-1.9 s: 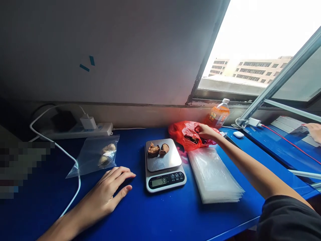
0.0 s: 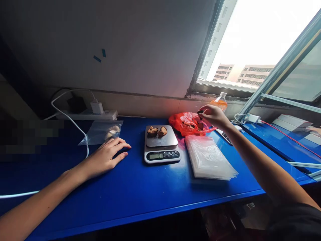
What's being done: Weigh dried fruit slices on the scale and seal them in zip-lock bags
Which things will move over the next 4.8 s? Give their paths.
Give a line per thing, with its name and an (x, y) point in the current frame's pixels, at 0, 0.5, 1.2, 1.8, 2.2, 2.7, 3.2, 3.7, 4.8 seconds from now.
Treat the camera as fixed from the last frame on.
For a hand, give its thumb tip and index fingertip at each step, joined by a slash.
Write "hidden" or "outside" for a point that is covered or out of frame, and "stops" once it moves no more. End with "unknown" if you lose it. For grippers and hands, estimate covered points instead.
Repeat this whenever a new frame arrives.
dark dried fruit slice: (201, 112) (164, 136) (165, 138) stops
clear zip-lock bag: (209, 157) (209, 157) (209, 157) (211, 159) (213, 153) (135, 196) (131, 199) (124, 199) (139, 189)
left hand: (128, 154)/(131, 149) (127, 154)/(130, 150) (134, 137)/(137, 139) (129, 144)/(134, 147) (131, 146)/(137, 146) (136, 166)/(141, 159) (135, 167)/(135, 168) (133, 164)/(131, 168) (128, 157)/(122, 161)
right hand: (199, 115)/(198, 115) (169, 132)/(165, 133) (198, 140)/(195, 138) (199, 140)/(196, 138) (211, 129)/(210, 124) (146, 159)/(142, 152) (144, 165)/(139, 158) (143, 171)/(136, 168) (146, 146)/(147, 139)

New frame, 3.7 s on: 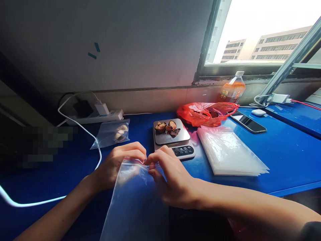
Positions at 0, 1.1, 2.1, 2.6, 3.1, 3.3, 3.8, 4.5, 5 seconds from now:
round brown dried fruit slice: (160, 127) (160, 127) (160, 127) (157, 125) (141, 143) (141, 150) (138, 156) (140, 164) (139, 153)
curled tan dried fruit slice: (171, 126) hidden (147, 146) (150, 161) (142, 163) (137, 167) (131, 172) (133, 180) (135, 171)
dark dried fruit slice: (175, 133) (175, 133) (175, 133) hidden hidden hidden hidden (139, 144) (132, 158)
clear zip-lock bag: (138, 204) (152, 194) (128, 201) (132, 193) (124, 190) (120, 190) (124, 183) (125, 187) (131, 173)
left hand: (143, 165)/(142, 169) (137, 158)/(132, 162) (139, 151)/(141, 153) (139, 149)/(139, 151) (133, 146)/(135, 145) (135, 145)/(136, 145) (130, 141)/(129, 141) (136, 142)/(137, 142) (128, 135)/(126, 132)
right hand: (154, 172)/(146, 170) (155, 144)/(155, 136) (145, 147)/(148, 154) (160, 123)/(164, 116) (149, 144)/(143, 145) (145, 150)/(141, 148) (170, 128)/(167, 126) (153, 145)/(146, 146) (150, 143)/(156, 146)

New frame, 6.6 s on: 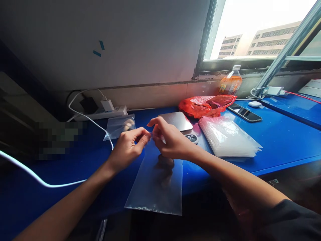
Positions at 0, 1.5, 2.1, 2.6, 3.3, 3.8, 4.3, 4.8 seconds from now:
round brown dried fruit slice: (166, 161) (124, 127) hidden hidden hidden (124, 127) stops
curled tan dried fruit slice: (165, 179) (129, 133) hidden hidden (125, 135) stops
clear zip-lock bag: (158, 176) (120, 125) (123, 128) stops
teardrop-shaped dried fruit slice: hidden hidden hidden (210, 96) (176, 121) stops
left hand: (151, 136)/(150, 143) (106, 102)/(100, 99) (134, 126)/(132, 129) (134, 125)/(135, 125) (128, 125)/(130, 128) (124, 121)/(126, 125) (131, 130)/(134, 131) (132, 119)/(133, 122)
right hand: (158, 142)/(149, 129) (187, 113)/(184, 99) (214, 100)/(212, 100) (206, 94)/(207, 93) (196, 94)/(195, 95) (200, 105)/(192, 94) (197, 95)/(197, 90) (208, 101)/(208, 105)

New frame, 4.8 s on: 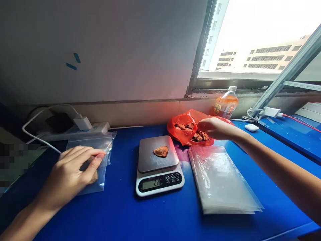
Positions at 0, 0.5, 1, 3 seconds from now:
red plastic bag: (193, 129) (194, 130) (186, 140) (186, 140)
left hand: (102, 157)/(105, 159) (85, 166)/(92, 166) (109, 158)/(113, 159) (110, 203)/(116, 193)
right hand: (202, 129)/(201, 133) (188, 121)/(191, 123) unknown

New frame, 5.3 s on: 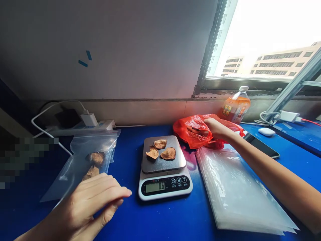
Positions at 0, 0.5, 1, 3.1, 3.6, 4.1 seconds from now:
right hand: (202, 132)/(205, 134) (204, 127)/(207, 127) (201, 124)/(200, 123) (198, 125)/(200, 128) unknown

